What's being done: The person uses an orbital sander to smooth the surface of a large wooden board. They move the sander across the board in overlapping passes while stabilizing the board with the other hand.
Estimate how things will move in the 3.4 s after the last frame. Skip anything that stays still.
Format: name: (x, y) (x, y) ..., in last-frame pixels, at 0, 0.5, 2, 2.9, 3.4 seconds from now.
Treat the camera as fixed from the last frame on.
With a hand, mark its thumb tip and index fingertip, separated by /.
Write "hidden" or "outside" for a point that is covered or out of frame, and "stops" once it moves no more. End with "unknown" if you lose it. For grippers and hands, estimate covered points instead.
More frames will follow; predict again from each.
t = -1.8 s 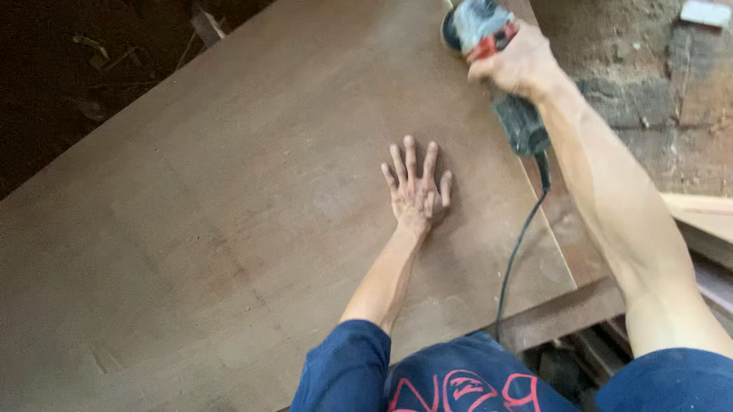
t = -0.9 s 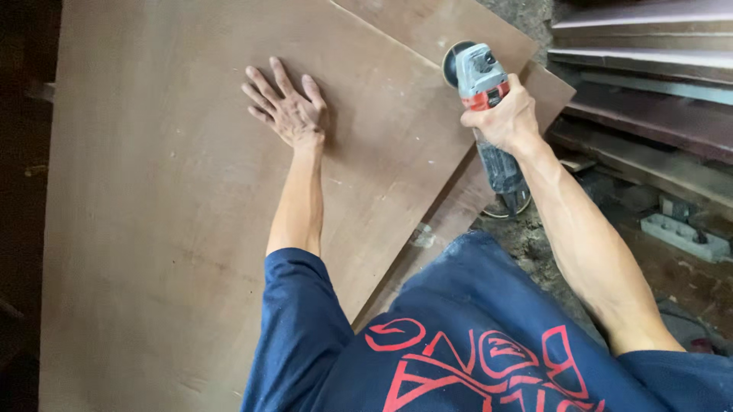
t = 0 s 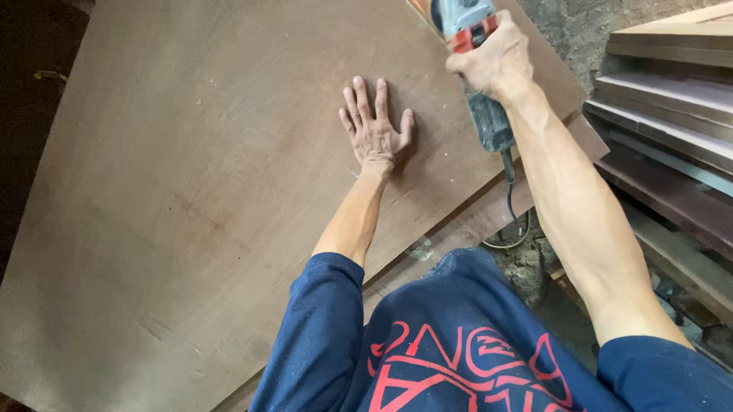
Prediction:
corded grey and red sander: (480, 63) (579, 140) (387, 231) (276, 298) (219, 248)
left hand: (409, 114)/(380, 81) (407, 114)/(379, 81) (324, 227)/(309, 217) (295, 314)/(299, 291) (259, 273)/(262, 260)
right hand: (451, 66)/(484, 32) (557, 130)/(581, 110) (374, 244)/(387, 213) (259, 304)/(265, 288) (220, 270)/(224, 232)

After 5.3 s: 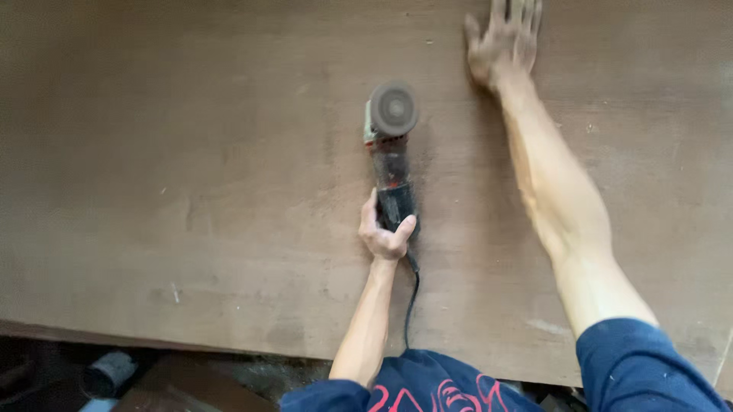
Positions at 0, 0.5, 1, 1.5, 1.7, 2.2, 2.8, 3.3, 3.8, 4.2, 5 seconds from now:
corded grey and red sander: (391, 166) (530, 245) (308, 316) (243, 341) (200, 340) outside outside outside outside outside outside
large brown wooden board: (332, 160) (332, 160) (332, 160) (332, 160) (332, 160) (332, 160) (116, 226) (109, 247) stops
left hand: (411, 217)/(376, 188) (457, 303)/(462, 276) (253, 317)/(231, 289) (216, 347)/(198, 317) (169, 343)/(151, 317) outside outside outside outside (3, 366)/(3, 348) outside

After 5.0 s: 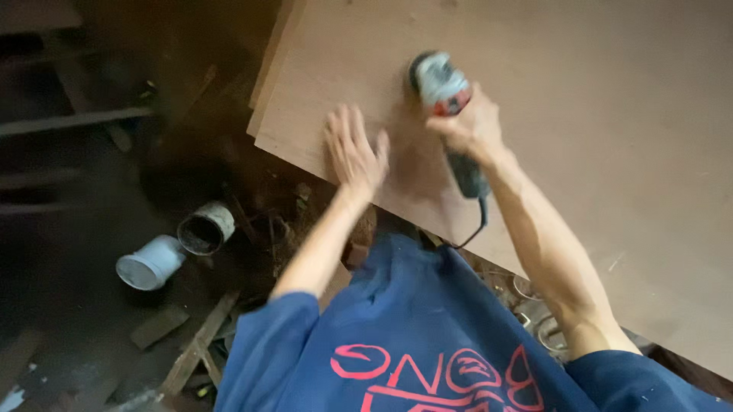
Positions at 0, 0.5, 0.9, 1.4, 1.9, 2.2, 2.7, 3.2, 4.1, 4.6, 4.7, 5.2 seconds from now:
corded grey and red sander: (452, 118) (492, 30) (507, 21) (478, 48) (453, 35) (491, 39) (490, 57) (508, 146) (492, 165) (472, 133) (454, 118) (407, 20)
left hand: (386, 137)/(358, 109) (388, 59)/(349, 13) (380, 64)/(348, 21) (372, 62)/(351, 24) (374, 64)/(340, 29) (376, 61)/(341, 25) (376, 67)/(344, 31) (378, 63)/(346, 30) (381, 73)/(351, 43) (374, 64)/(351, 30) (366, 67)/(338, 32) (332, 69)/(290, 40)
right hand: (433, 123)/(460, 99) (482, 14)/(494, 2) (469, 27)/(486, 8) (460, 51)/(485, 23) (433, 37)/(461, 15) (471, 30)/(494, 4) (457, 69)/(484, 47) (484, 148)/(510, 130) (471, 175)/(507, 147) (456, 133)/(482, 110) (439, 117)/(464, 94) (383, 25)/(404, 0)

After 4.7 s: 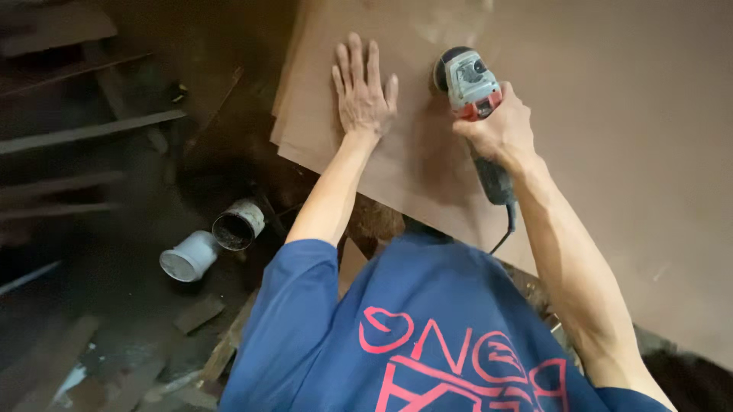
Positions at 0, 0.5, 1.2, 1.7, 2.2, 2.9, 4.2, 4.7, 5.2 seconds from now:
corded grey and red sander: (480, 122) (430, 22) outside (323, 157) (373, 54) (332, 103) outside outside outside
left hand: (386, 71)/(358, 37) (351, 74)/(308, 47) (344, 67)/(302, 45) (319, 162)/(299, 128) (385, 37)/(371, 3) (322, 98)/(313, 66) outside outside outside
right hand: (463, 122)/(491, 96) (403, 30)/outside outside (325, 154)/(324, 121) (362, 77)/(357, 49) (332, 108)/(331, 72) outside outside outside

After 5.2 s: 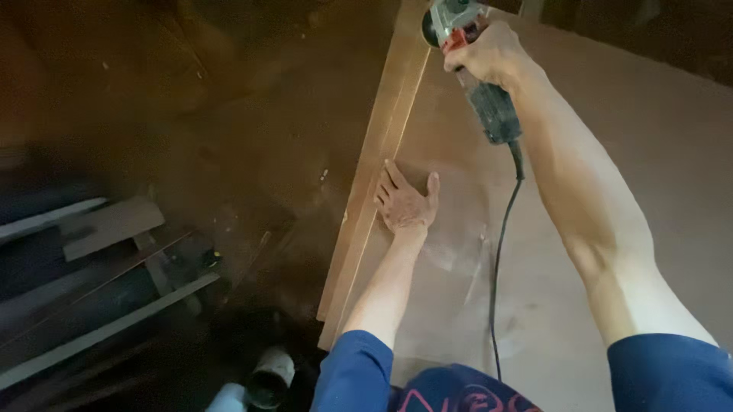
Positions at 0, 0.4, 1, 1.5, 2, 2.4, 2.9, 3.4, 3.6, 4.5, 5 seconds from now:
corded grey and red sander: (473, 66) (541, 91) (516, 159) (513, 159) (471, 131) (506, 159) (515, 260) (450, 326) (469, 329) outside outside
left hand: (432, 174)/(382, 158) (431, 175)/(383, 158) (419, 172)/(382, 157) (411, 173)/(381, 156) (414, 173)/(385, 156) (414, 171)/(385, 155) (413, 188)/(386, 166) (385, 248)/(375, 226) (452, 321)/(450, 295) outside (432, 410)/(441, 402)
right hand: (447, 62)/(464, 40) (514, 83)/(526, 70) (496, 163)/(503, 143) (495, 154)/(504, 134) (456, 134)/(468, 118) (480, 165)/(485, 154) (498, 263)/(513, 243) (437, 343)/(459, 309) (457, 335)/(480, 317) (514, 411)/(534, 395) outside/(415, 401)

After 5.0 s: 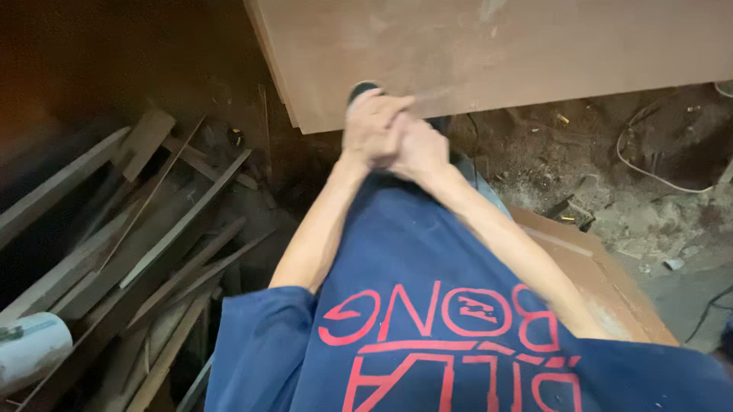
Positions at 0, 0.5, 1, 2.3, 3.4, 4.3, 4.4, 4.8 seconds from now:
corded grey and red sander: (403, 143) (488, 150) (459, 153) (439, 158) (474, 155) (527, 142) (514, 141) (512, 146)
left hand: (407, 116)/(415, 102) (525, 135)/(537, 121) (490, 141)/(501, 125) (461, 134)/(468, 123) (508, 133)/(518, 117) (582, 124)/(600, 113) (564, 118)/(586, 104) (405, 81)/(386, 51)
right hand: (381, 156)/(405, 130) (479, 162)/(495, 143) (455, 171)/(473, 151) (432, 163)/(457, 131) (466, 161)/(487, 128) (529, 148)/(541, 125) (521, 145)/(529, 125) (485, 144)/(517, 123)

